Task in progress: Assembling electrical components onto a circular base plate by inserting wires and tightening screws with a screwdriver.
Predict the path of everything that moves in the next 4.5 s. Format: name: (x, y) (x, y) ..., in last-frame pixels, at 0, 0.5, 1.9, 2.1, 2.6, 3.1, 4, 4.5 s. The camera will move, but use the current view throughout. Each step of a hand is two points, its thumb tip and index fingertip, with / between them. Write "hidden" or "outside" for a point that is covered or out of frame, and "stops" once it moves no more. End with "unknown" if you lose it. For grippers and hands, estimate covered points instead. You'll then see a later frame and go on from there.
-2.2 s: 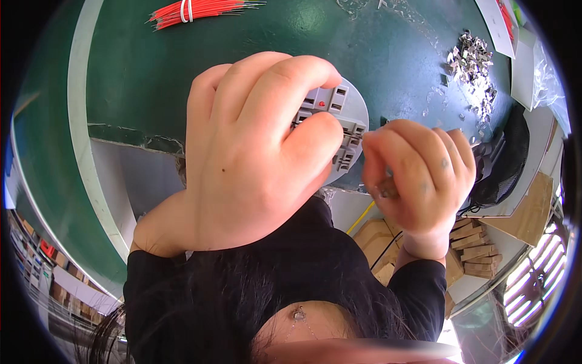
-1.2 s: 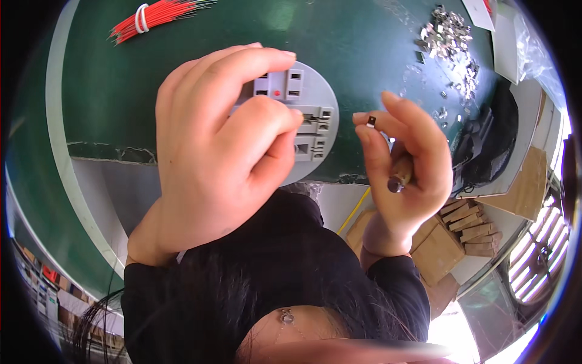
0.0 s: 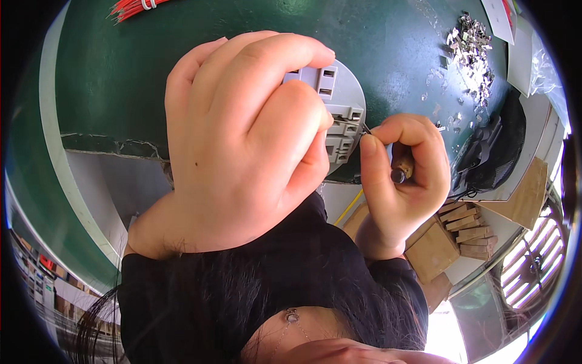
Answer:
round gray base plate: (311, 118) (312, 121) (313, 124) (311, 117) (308, 119) (310, 117) (34, 199) (37, 216)
wooden-handled screwdriver: (402, 164) (402, 167) (391, 193) (372, 179) (426, 190) (392, 165) (418, 158) (424, 157)
small metal clip: (366, 129) (367, 131) (353, 137) (347, 115) (355, 119) (352, 118) hidden hidden
small metal clip: hidden hidden hidden hidden hidden hidden (411, 144) (408, 128)
left hand: (288, 121)/(302, 115) (287, 122)/(302, 117) (294, 121)/(307, 118) (289, 112)/(305, 113) (298, 107)/(309, 112) (292, 164)/(323, 127) (50, 203)/(23, 209) unknown
right hand: (359, 138)/(377, 136) (360, 140)/(381, 142) (371, 160)/(372, 136) (374, 153)/(363, 128) (492, 322)/(458, 276) (466, 339)/(425, 252) (475, 163)/(479, 158) (406, 131)/(416, 129)

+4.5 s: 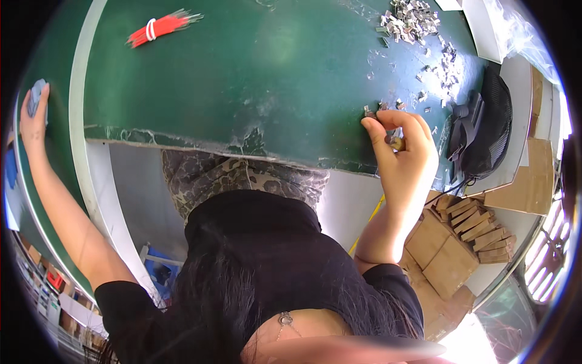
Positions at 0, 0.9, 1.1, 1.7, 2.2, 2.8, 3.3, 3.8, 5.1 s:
round gray base plate: (53, 207) (86, 268) stops
round gray base plate: (38, 98) (243, 100) (243, 100) (243, 100) (243, 100) (243, 100) (243, 100) (243, 100) (238, 101)
wooden-handled screwdriver: (397, 142) (398, 167) (379, 160) (370, 174) (361, 177) (352, 188) (375, 187) (338, 153) (315, 182)
red two-legged component: hidden hidden hidden hidden hidden (221, 9) (224, 11) hidden (271, 103)
right hand: (373, 120)/(383, 117) (370, 138)/(379, 131) (359, 122)/(358, 117) (348, 133)/(351, 130) (340, 137)/(344, 133) (330, 150)/(330, 145) (349, 140)/(351, 134) (314, 115)/(312, 97) (296, 161)/(283, 136)

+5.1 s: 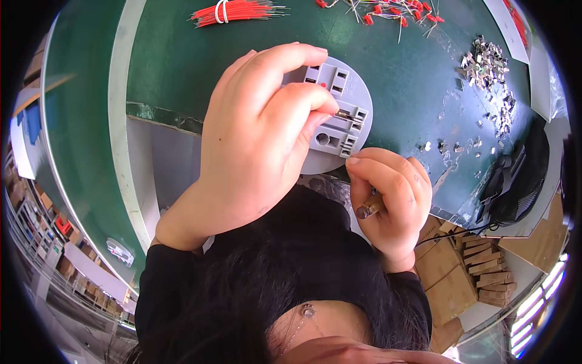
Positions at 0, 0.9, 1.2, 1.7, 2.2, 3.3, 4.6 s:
wooden-handled screwdriver: (370, 207) (365, 175) (386, 182) (428, 196) (409, 172) (399, 174) (431, 185)
small metal clip: hidden hidden hidden hidden (377, 130) (371, 126) (354, 120)
red two-legged component: (340, 114) (337, 109) (336, 108) (349, 110) (352, 124) (363, 129) (326, 110)
left hand: (310, 106)/(315, 101) (303, 101)/(314, 95) (307, 105)/(316, 99) (317, 107)/(321, 102) (312, 119)/(317, 117) (317, 126)/(320, 119) (304, 115)/(312, 113)
right hand: (353, 178)/(353, 159) (374, 158)/(351, 120) (382, 156)/(357, 119) (388, 144)/(405, 130) (383, 136)/(389, 124) (393, 142)/(383, 123) (432, 165)/(429, 152)

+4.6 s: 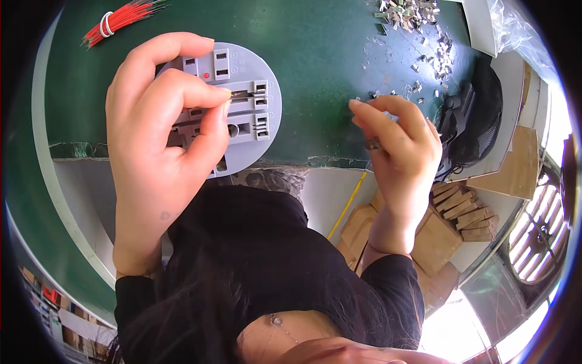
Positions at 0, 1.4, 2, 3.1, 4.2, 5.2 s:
round gray base plate: (216, 109) (215, 105) (215, 108) (225, 103) (231, 110) (225, 108)
wooden-handled screwdriver: (375, 144) (363, 134) (349, 166) (343, 130) (319, 178) (343, 192)
small metal clip: hidden hidden (291, 121) (301, 103) (292, 101) (269, 97)
red two-legged component: (235, 95) (244, 95) (251, 93) (257, 96) hidden hidden
left hand: (204, 106)/(209, 100) (207, 103)/(214, 95) (219, 101)/(221, 93) (223, 108)/(224, 98) (230, 114)/(227, 102) (231, 158)/(231, 107)
right hand: (370, 122)/(362, 109) (352, 120)/(349, 102) (313, 142)/(287, 109) (293, 111)/(312, 111) (313, 139)/(294, 118) (455, 298)/(333, 197)

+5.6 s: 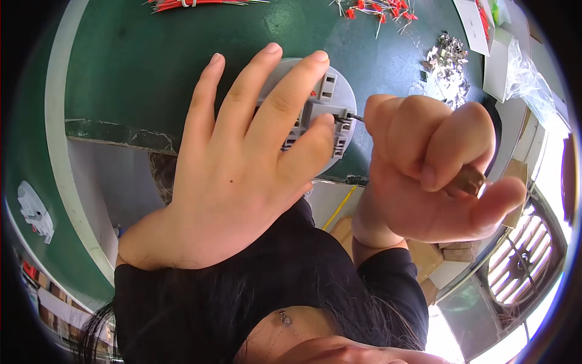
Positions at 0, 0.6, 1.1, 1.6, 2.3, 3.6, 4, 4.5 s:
round gray base plate: (305, 115) (19, 169) stops
round gray base plate: hidden hidden (242, 108) (282, 116) (282, 116) (286, 99) (294, 90) (291, 77)
wooden-handled screwdriver: (446, 168) (434, 176) (385, 129) (404, 142) (384, 175) (408, 178) (361, 192) (418, 163)
small metal clip: (381, 111) (381, 111) (371, 105) hidden hidden hidden hidden (389, 88)
red two-legged component: hidden hidden hidden outside (364, 78) (326, 97) (328, 85) (330, 72)
right hand: (529, 198)/(433, 177) (492, 243)/(465, 219) (377, 108)/(378, 99) (377, 97)/(392, 92) (364, 127)/(373, 126) (369, 135)/(382, 112) (334, 142)/(335, 122) (369, 111)/(385, 91)

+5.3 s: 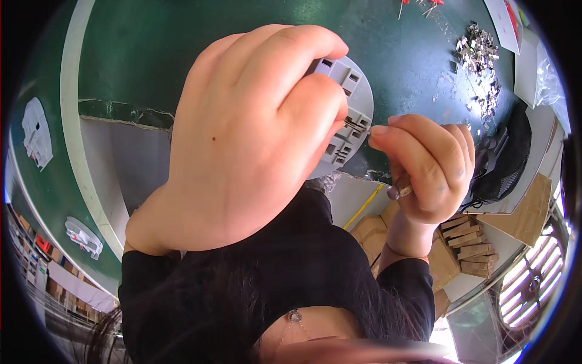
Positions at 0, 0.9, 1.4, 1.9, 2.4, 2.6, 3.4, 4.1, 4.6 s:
round gray base plate: (320, 116) (314, 110) (287, 106) (307, 114) (317, 114) (319, 113) stops
wooden-handled screwdriver: (400, 187) (467, 186) (434, 192) (433, 188) (417, 178) (413, 176) (411, 166) (402, 168) (381, 175)
small metal clip: (368, 132) (361, 118) (341, 108) hidden hidden hidden hidden hidden hidden
small metal clip: hidden hidden (419, 128) (388, 144) (374, 124) (371, 121) (373, 124) (369, 125) (361, 115)
red two-legged component: (349, 123) (346, 111) (319, 102) (339, 113) (346, 115) (348, 112) (351, 115) (350, 116) (346, 114)
left hand: (307, 112)/(317, 106) (314, 100)/(320, 95) (291, 98)/(298, 90) (298, 106)/(308, 102) (299, 108)/(316, 103) (303, 106)/(319, 102) (312, 105)/(318, 102) (305, 106)/(318, 104) (294, 111)/(311, 103)
right hand: (374, 142)/(385, 130) (447, 148)/(454, 128) (432, 146)/(437, 131) (384, 146)/(397, 137) (382, 155)/(381, 122) (374, 142)/(381, 119) (375, 133)/(389, 131) (364, 136)/(383, 137) (378, 138)/(380, 128)

